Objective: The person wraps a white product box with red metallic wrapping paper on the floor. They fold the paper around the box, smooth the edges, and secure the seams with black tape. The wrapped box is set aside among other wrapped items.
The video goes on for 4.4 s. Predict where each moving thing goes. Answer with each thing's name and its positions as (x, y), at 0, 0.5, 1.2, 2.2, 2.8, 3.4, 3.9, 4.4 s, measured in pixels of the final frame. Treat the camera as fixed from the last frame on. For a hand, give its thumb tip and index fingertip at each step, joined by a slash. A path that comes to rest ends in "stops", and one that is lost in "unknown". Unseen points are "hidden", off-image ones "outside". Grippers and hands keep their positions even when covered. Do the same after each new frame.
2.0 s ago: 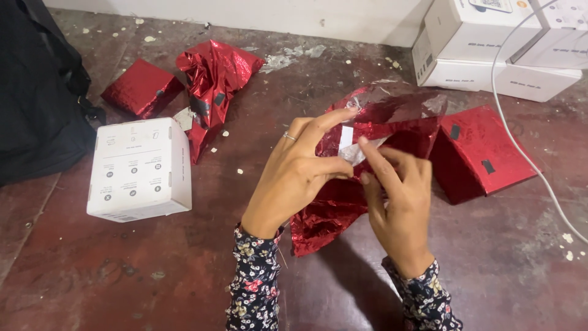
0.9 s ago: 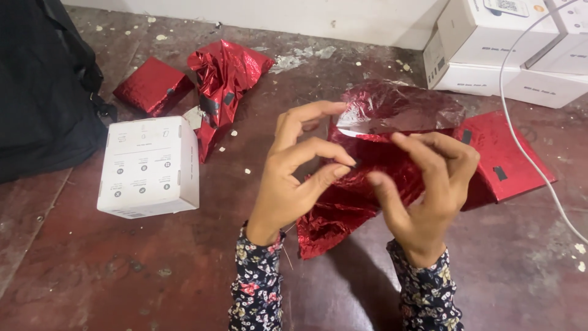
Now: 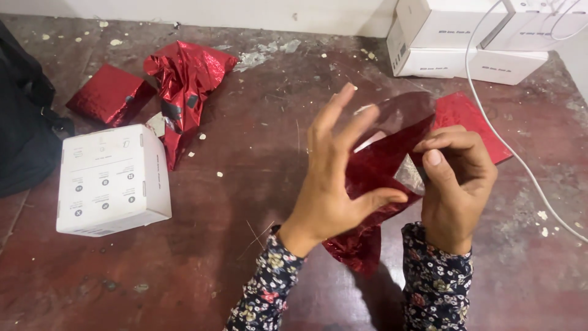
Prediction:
box in red metallic wrapping paper: (379, 170) (380, 165) (371, 170) (371, 171) (376, 163) (361, 169) (342, 115) (338, 140)
strip of black tape: hidden hidden (396, 155) (454, 136) (455, 146) (460, 152) stops
left hand: (407, 201)/(367, 118) (385, 178)/(366, 176) (353, 169)/(345, 170) (339, 151)/(326, 158) (345, 150)/(321, 124) (327, 230)/(307, 140) (330, 182)/(280, 85) (314, 170)/(285, 97)
right hand: (433, 153)/(430, 151) (392, 187)/(412, 148) (406, 152)/(406, 144) (469, 136)/(480, 140) (452, 145)/(504, 126) (359, 189)/(366, 120) (354, 160)/(404, 95) (357, 174)/(381, 106)

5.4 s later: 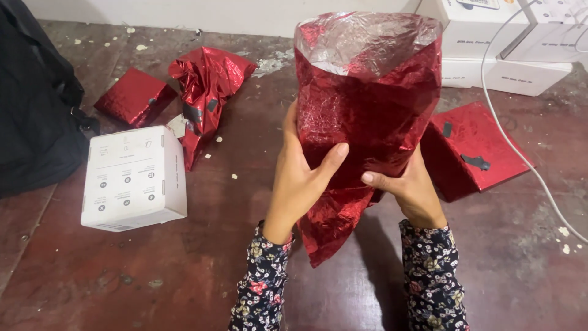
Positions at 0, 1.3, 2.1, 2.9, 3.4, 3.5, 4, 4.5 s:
box in red metallic wrapping paper: (358, 129) (354, 154) stops
left hand: (345, 147)/(298, 96) (335, 133)/(298, 106) (293, 152)/(303, 134) (313, 134)/(284, 107) (296, 130)/(265, 110) (284, 131)/(249, 119) (286, 141)/(255, 130) (300, 99)/(281, 59)
right hand: (363, 178)/(388, 116) (368, 160)/(376, 131) (367, 166)/(380, 128) (365, 165)/(380, 127) (364, 165)/(379, 129) (366, 164)/(383, 124) stops

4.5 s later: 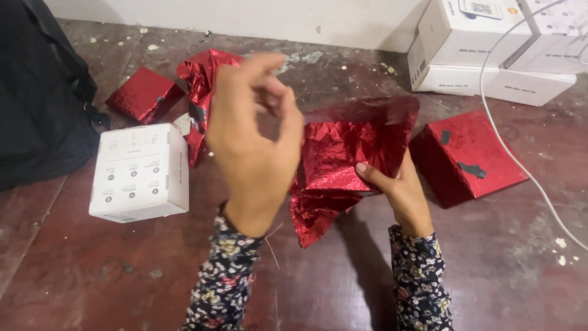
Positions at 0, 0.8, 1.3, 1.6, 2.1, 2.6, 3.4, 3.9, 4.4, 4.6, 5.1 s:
box in red metallic wrapping paper: (347, 156) (349, 151) (352, 133) (351, 132) (352, 133) (344, 136) (351, 153) (342, 153) (340, 153) (342, 153) (346, 149)
left hand: (295, 101)/(277, 64) (359, 188)/(363, 163) (361, 161)/(362, 138) (363, 158)/(362, 133) (361, 150)/(364, 129) (378, 134)/(354, 132) (351, 91)/(353, 72) (320, 125)/(303, 104) (314, 153)/(318, 137) (328, 155)/(329, 136) (347, 156)/(343, 138)
right hand: (360, 168)/(379, 126) (361, 168)/(377, 127) (384, 182)/(387, 142) (393, 167)/(385, 120) (389, 154)/(406, 118) (371, 159)/(371, 127) (366, 160)/(359, 132) (357, 162)/(353, 132) (357, 162)/(353, 132) (357, 163)/(353, 133) (358, 164)/(361, 133)

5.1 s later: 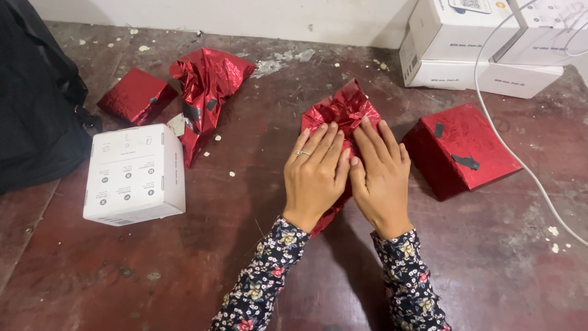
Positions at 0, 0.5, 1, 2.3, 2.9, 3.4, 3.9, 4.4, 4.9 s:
box in red metallic wrapping paper: (343, 143) (341, 140) (341, 148) (343, 148) (337, 151) (339, 151) stops
left hand: (345, 150)/(340, 132) (348, 153)/(347, 133) (350, 153)/(346, 134) (349, 155)/(344, 137) (360, 159)/(345, 144) (356, 166)/(333, 129) (359, 171)/(336, 141) (342, 158)/(338, 141) (333, 144)/(338, 132)
right hand: (355, 157)/(358, 127) (360, 122)/(387, 86) (380, 63)/(411, 29) (350, 117)/(345, 116) (351, 145)/(333, 132) (363, 167)/(341, 154) (359, 183)/(355, 117) (362, 169)/(351, 133) (354, 149)/(355, 131)

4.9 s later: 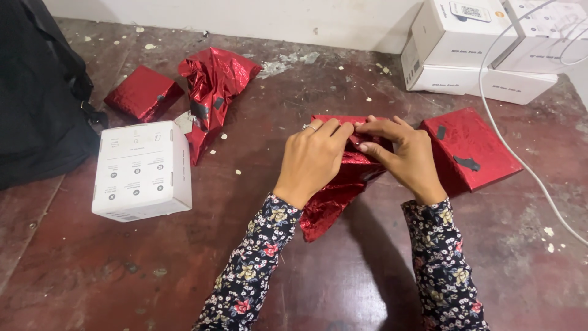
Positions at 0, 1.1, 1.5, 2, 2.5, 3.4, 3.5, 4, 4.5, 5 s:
left hand: (342, 141)/(347, 129) (353, 154)/(348, 150) (354, 166)/(348, 154) (354, 166)/(348, 157) (307, 104)/(315, 103) (307, 125)/(322, 112) (324, 140)/(340, 128) (331, 150)/(339, 143) stops
right hand: (361, 146)/(363, 129) (369, 153)/(355, 141) (368, 160)/(356, 148) (350, 177)/(362, 123) (352, 173)/(351, 142) (352, 174)/(351, 143) (353, 174)/(351, 144) (354, 174)/(380, 119) (355, 170)/(370, 121) (351, 169)/(350, 145)

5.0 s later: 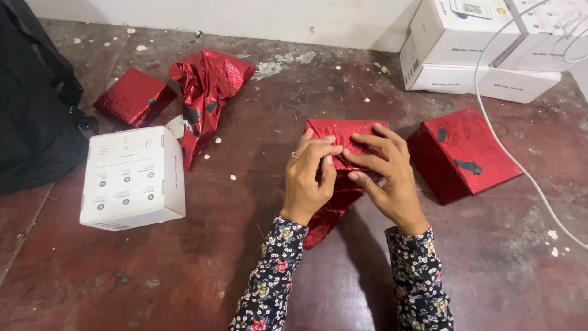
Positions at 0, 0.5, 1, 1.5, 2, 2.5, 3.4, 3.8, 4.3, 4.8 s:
strip of black tape: (469, 166) (469, 166) (469, 166) (466, 164) (464, 160) (381, 157) (348, 158) (350, 157) (343, 159) (341, 157)
left hand: (328, 154)/(335, 149) (329, 155)/(336, 149) (326, 153)/(333, 149) (327, 153)/(334, 149) (326, 154)/(333, 149) (330, 159)/(342, 158) (332, 161)/(338, 162) stops
right hand: (347, 176)/(345, 152) (350, 177)/(346, 161) (472, 164)/(481, 156) (480, 172)/(485, 173) (478, 163)/(487, 163) (399, 155)/(403, 155) (360, 160)/(376, 168) (364, 159)/(378, 164) (357, 164)/(365, 164) (353, 166)/(353, 159)

